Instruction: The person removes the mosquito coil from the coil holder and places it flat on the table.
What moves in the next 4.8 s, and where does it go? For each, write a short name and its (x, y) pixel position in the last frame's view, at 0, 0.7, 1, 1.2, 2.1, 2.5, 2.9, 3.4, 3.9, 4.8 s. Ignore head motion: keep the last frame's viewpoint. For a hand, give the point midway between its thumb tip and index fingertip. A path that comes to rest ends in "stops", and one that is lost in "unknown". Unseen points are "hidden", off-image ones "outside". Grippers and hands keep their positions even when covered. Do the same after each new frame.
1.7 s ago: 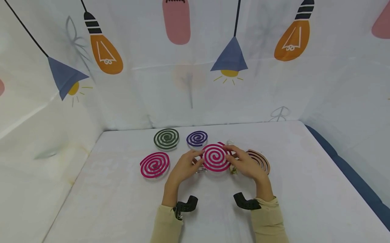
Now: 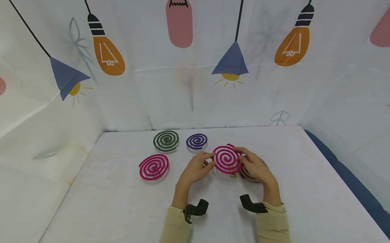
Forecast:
pink spiral mosquito coil: (227, 159) (231, 158) (234, 158) (236, 158) (239, 158) (240, 158) (242, 159) (249, 162) (250, 162) (253, 163)
left hand: (217, 160) (221, 159) (224, 159) (226, 159) (229, 160) (229, 160) (231, 161) (239, 165) (239, 165) (242, 167)
right hand: (237, 154) (242, 152) (245, 151) (247, 150) (249, 149) (249, 150) (251, 150) (257, 150) stops

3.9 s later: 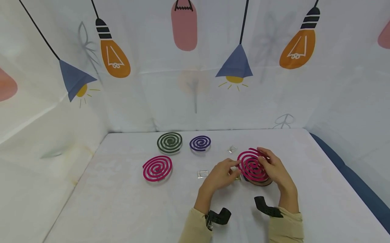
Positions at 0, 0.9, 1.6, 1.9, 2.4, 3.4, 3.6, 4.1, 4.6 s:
pink spiral mosquito coil: (254, 165) (257, 167) (257, 167) (258, 168) (257, 168) (258, 171) stops
left hand: (242, 168) (246, 170) (247, 170) (247, 171) (246, 169) (248, 172) (249, 173) (248, 174) (246, 170)
right hand: (261, 153) (263, 154) (263, 155) (264, 155) (264, 158) (263, 162) (263, 163) (262, 164) (264, 160)

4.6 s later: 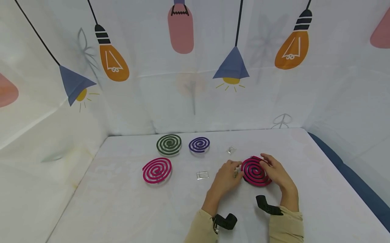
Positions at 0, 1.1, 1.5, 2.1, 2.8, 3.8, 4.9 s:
left hand: (244, 169) (196, 150) (194, 152) (189, 151) (190, 152) (192, 149) (193, 150)
right hand: (263, 160) (242, 148) (229, 149) (218, 145) (211, 142) stops

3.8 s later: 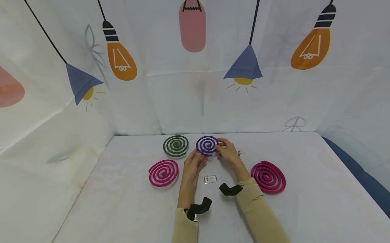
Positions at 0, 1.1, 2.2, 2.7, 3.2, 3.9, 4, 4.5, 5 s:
purple spiral mosquito coil: (207, 145) (210, 147) (217, 153) (223, 155) (227, 156) (231, 158) (233, 158) (237, 159) (243, 160)
left hand: (200, 152) (201, 153) (206, 154) (211, 156) (217, 157) (219, 158) (220, 158) (224, 159) (232, 161)
right hand: (218, 144) (220, 146) (231, 152) (238, 151) (243, 154) (245, 153) (246, 153) (251, 154) (258, 155)

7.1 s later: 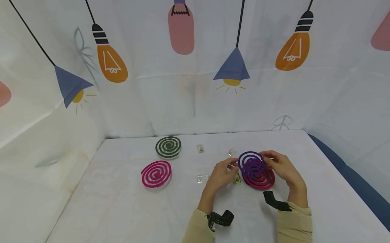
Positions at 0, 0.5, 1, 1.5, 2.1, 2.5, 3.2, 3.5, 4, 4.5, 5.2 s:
purple spiral mosquito coil: (252, 165) (254, 167) (256, 171) (257, 173) stops
left hand: (240, 166) (243, 168) (245, 170) (246, 173) (246, 174) (246, 174) (246, 175) (246, 174) (240, 166) (226, 157) (195, 158)
right hand: (265, 157) (267, 159) (269, 163) (271, 165) (271, 166) (270, 166) (270, 167) (270, 165) (263, 158) (249, 152) (229, 153)

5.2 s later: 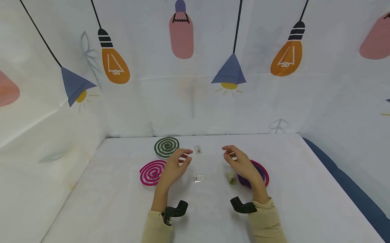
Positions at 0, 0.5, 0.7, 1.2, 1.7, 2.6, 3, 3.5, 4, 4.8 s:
pink spiral mosquito coil: (154, 173) (154, 173) (154, 173) (154, 173) (154, 173) (154, 172) (154, 172) (152, 171) (152, 169) (165, 162)
left hand: (192, 157) (176, 160) (168, 161) (148, 164) (139, 169) (140, 176) (140, 176) (139, 175) (139, 173) (151, 163)
right hand: (224, 154) (212, 156) (208, 157) (193, 163) (176, 167) (164, 173) (164, 173) (163, 173) (164, 171) (177, 161)

